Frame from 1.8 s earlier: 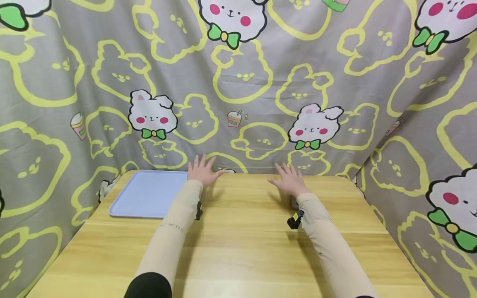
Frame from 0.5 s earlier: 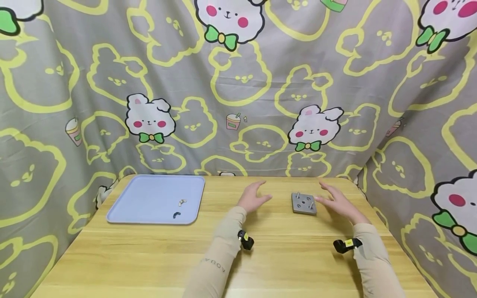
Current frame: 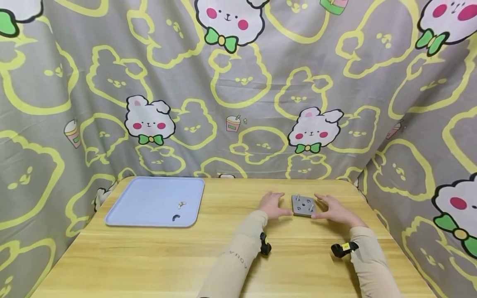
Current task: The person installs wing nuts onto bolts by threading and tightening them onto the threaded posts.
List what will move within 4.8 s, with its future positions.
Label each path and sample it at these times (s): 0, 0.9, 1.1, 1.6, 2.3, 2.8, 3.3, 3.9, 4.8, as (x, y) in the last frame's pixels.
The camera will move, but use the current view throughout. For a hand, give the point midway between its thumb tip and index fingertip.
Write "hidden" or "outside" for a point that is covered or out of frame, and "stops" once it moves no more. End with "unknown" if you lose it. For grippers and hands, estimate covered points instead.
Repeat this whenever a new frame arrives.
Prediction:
gray metal plate with threaded posts: (303, 206) (303, 206) (300, 207) (287, 209) (264, 216) (250, 221) (244, 223) stops
left hand: (290, 204) (299, 206) (296, 207) (282, 209) (258, 218) (243, 224) (236, 225) (228, 218) (181, 196)

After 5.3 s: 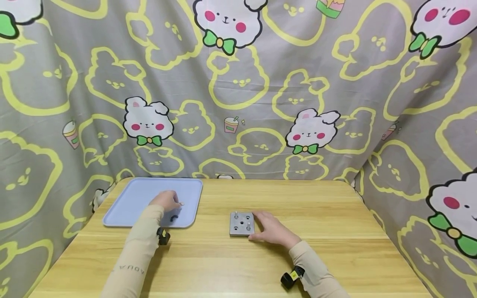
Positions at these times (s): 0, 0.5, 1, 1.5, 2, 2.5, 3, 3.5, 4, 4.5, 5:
silver wing nut: (180, 204) (181, 205) (180, 196) (190, 187) (213, 186) (237, 202) (247, 213) stops
left hand: (176, 207) (176, 209) (177, 201) (189, 190) (213, 189) (236, 206) (247, 216) (249, 218) (249, 217) (244, 213) (246, 215)

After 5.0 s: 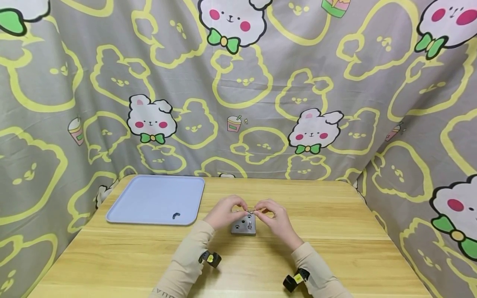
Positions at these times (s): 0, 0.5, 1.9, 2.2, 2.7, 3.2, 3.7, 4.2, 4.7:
silver wing nut: (250, 212) (242, 206) (238, 210) stops
left hand: (248, 214) (239, 207) (235, 211) stops
right hand: (256, 212) (254, 210) (253, 225) stops

